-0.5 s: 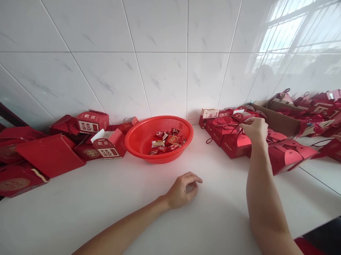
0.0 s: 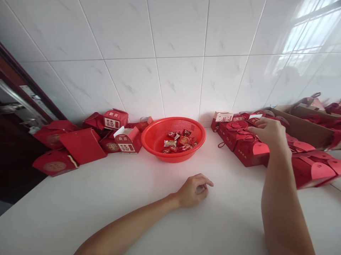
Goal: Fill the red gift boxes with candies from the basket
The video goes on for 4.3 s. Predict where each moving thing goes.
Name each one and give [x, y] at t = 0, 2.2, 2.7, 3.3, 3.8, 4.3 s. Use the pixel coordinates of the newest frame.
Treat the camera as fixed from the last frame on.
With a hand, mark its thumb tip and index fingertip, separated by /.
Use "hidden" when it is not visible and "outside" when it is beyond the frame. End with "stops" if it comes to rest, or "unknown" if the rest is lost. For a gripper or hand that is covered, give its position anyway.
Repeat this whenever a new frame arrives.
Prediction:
red gift pouch with window: [84, 147] [84, 147] [165, 188] [178, 173] [166, 178] [172, 180]
left hand: [206, 192]/[214, 189] [71, 120]/[57, 134] [147, 182]/[119, 197] [155, 169]/[134, 181] [158, 157]/[143, 173] [166, 160]/[147, 170]
right hand: [247, 128]/[252, 126] [171, 207]/[170, 208] unknown

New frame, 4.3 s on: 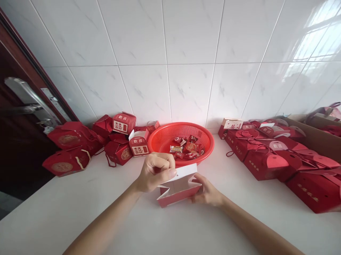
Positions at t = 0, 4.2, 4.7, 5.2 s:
left hand: [177, 169]/[156, 178] [192, 157]/[199, 153] unknown

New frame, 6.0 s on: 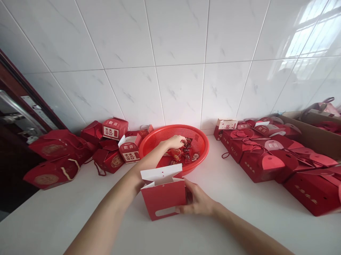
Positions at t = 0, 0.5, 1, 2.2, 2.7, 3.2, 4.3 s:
red gift pouch with window: [164, 197] [164, 197] [162, 197] [172, 202] stops
bunch of red wrapped candies: hidden hidden hidden [181, 145] [188, 140] stops
right hand: [176, 214]/[171, 189] [177, 215]/[170, 185] [177, 213]/[171, 184] [177, 137]/[176, 140] [186, 132]/[188, 136] [192, 130]/[193, 139] [192, 132]/[194, 139]

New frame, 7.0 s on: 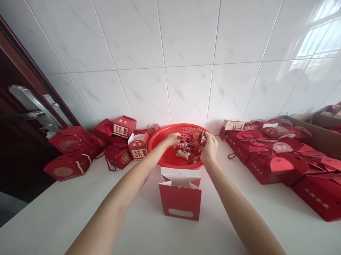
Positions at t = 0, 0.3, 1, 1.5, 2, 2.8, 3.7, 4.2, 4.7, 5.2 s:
red gift pouch with window: [181, 198] [181, 198] [181, 198] [183, 194] [184, 198] [185, 198] [185, 191] stops
bunch of red wrapped candies: [199, 137] [199, 137] [197, 136] [192, 139] [183, 174] [181, 170] [193, 163] [181, 163] [177, 165] [180, 165]
right hand: [205, 132]/[205, 138] [205, 132]/[206, 138] [203, 130]/[204, 136] [198, 128]/[198, 137] [181, 162]/[191, 172] [184, 159]/[192, 170] [199, 156]/[201, 161] [209, 184]/[181, 178] [211, 185]/[210, 190] [209, 183]/[205, 188]

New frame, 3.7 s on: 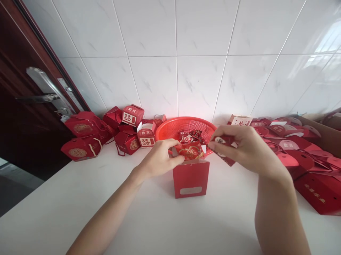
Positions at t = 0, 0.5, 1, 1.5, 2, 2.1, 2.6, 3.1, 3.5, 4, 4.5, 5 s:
bunch of red wrapped candies: [202, 150] [190, 150] [186, 151] [189, 152] [191, 154] [191, 155] [204, 142] [194, 151] [194, 153] [197, 151] [197, 155] [193, 169]
left hand: [185, 157]/[185, 154] [179, 155]/[176, 157] [176, 156]/[168, 156] [188, 155]/[174, 159] [189, 156]/[187, 153] [189, 155]/[189, 149] [189, 156]/[187, 160] [187, 163]/[194, 160] [187, 166]/[190, 164] [191, 168]/[193, 160] [191, 169]/[192, 162] [192, 165]/[192, 163]
right hand: [210, 143]/[211, 148] [216, 170]/[189, 164] [217, 172]/[217, 176] [216, 170]/[211, 174] [215, 171]/[210, 175] [214, 170]/[209, 174] [199, 142]/[198, 141] [186, 151]/[188, 149] [186, 152]/[187, 151] [193, 150]/[193, 148] [195, 158]/[182, 158] [195, 157]/[185, 160]

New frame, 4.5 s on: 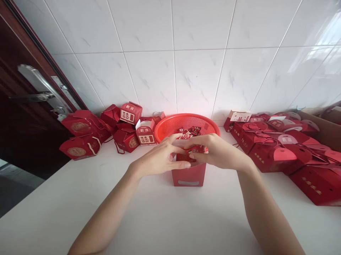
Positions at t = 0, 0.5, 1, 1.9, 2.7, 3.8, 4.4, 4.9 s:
red gift pouch with window: [189, 172] [189, 171] [189, 168] [189, 163] [190, 165] [191, 160] [189, 162] [210, 141]
bunch of red wrapped candies: [196, 151] [192, 165] [188, 180] [190, 179] [190, 179] [192, 174] [190, 176] [208, 156]
left hand: [190, 165]/[191, 158] [191, 161]/[191, 159] [191, 152]/[189, 157] [183, 144]/[181, 125] [180, 138]/[181, 133] [181, 138]/[185, 136] [183, 138]/[183, 142] [181, 137]/[181, 126]
right hand: [193, 154]/[181, 154] [194, 153]/[184, 156] [200, 146]/[193, 147] [199, 143]/[201, 142] [203, 134]/[199, 135] [196, 137]/[191, 137] [193, 137]/[190, 140] [223, 120]/[220, 125]

